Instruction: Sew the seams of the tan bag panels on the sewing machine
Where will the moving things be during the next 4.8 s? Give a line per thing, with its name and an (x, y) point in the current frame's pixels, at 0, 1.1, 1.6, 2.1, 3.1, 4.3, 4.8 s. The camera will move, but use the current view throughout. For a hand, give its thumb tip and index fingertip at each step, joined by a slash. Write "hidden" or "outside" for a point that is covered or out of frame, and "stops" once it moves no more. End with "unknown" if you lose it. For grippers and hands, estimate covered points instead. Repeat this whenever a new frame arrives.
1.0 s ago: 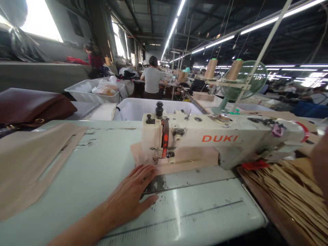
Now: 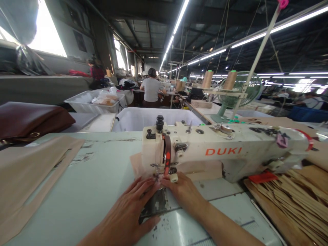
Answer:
tan bag panel with inset zipper: (180, 169) outside outside outside outside (195, 213) (191, 201)
right hand: (165, 186)/(158, 180) outside outside outside outside unknown

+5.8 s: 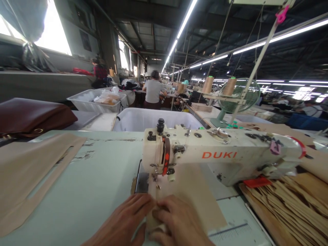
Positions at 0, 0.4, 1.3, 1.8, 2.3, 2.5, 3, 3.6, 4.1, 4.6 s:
tan bag panel with inset zipper: (187, 186) (191, 196) (186, 184) (186, 178) (186, 177) (185, 176) (184, 177) (178, 228) (185, 223) (185, 216)
left hand: (143, 223)/(161, 206) (142, 236)/(164, 212) (145, 226)/(164, 202) (147, 208)/(162, 189) (148, 204)/(162, 188) (149, 203)/(162, 186) (150, 203)/(162, 184) (149, 209)/(155, 189) (150, 220)/(158, 192) (150, 218)/(158, 190)
right hand: (152, 235)/(156, 220) (159, 187)/(162, 187) (163, 202)/(156, 192) (163, 190)/(157, 183) (164, 191)/(157, 185) (165, 189)/(157, 184) (165, 189)/(159, 183) (168, 196)/(165, 185) (161, 200)/(157, 182) (161, 198)/(157, 181)

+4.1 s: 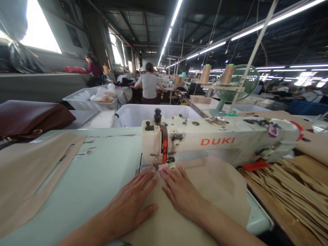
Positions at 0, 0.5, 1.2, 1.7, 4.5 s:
tan bag panel with inset zipper: (187, 205) (186, 199) (189, 198) (186, 205) outside
right hand: (164, 187)/(159, 172) (164, 185)/(159, 170) (162, 183)/(158, 169) (162, 184)/(158, 169) outside

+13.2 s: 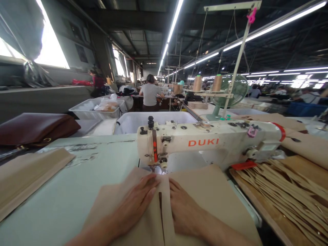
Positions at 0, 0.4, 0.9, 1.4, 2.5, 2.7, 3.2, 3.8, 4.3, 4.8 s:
tan bag panel with slot: (132, 215) (128, 215) (123, 229) (120, 222) (122, 192) (119, 205) (118, 236) outside outside outside
rectangular tan panel with zipper edge: (210, 205) (205, 208) (204, 214) (203, 211) (196, 189) (200, 198) (201, 203) (203, 207) (206, 206) (202, 208)
left hand: (154, 188)/(160, 180) (151, 199)/(152, 182) (149, 204)/(154, 184) (150, 206)/(155, 186) (153, 201)/(155, 176) (153, 200)/(156, 177) outside outside/(128, 230) outside/(133, 235) outside/(142, 245)
right hand: (161, 216)/(152, 200) (160, 214)/(151, 198) (162, 211)/(151, 193) (165, 201)/(153, 190) (160, 184)/(154, 173) (160, 184)/(154, 173) outside outside outside outside

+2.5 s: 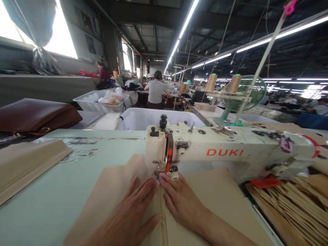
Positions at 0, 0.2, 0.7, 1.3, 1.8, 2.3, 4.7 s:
tan bag panel with slot: (122, 208) (118, 222) outside outside outside outside (124, 201)
rectangular tan panel with zipper edge: (210, 208) (215, 221) (219, 230) (223, 239) (228, 238) (223, 240) (207, 190)
left hand: (156, 216)/(160, 185) (157, 215)/(161, 186) outside outside outside outside (151, 237)/(163, 227)
right hand: (166, 196)/(159, 181) (166, 196)/(159, 181) outside outside outside outside (163, 195)/(155, 187)

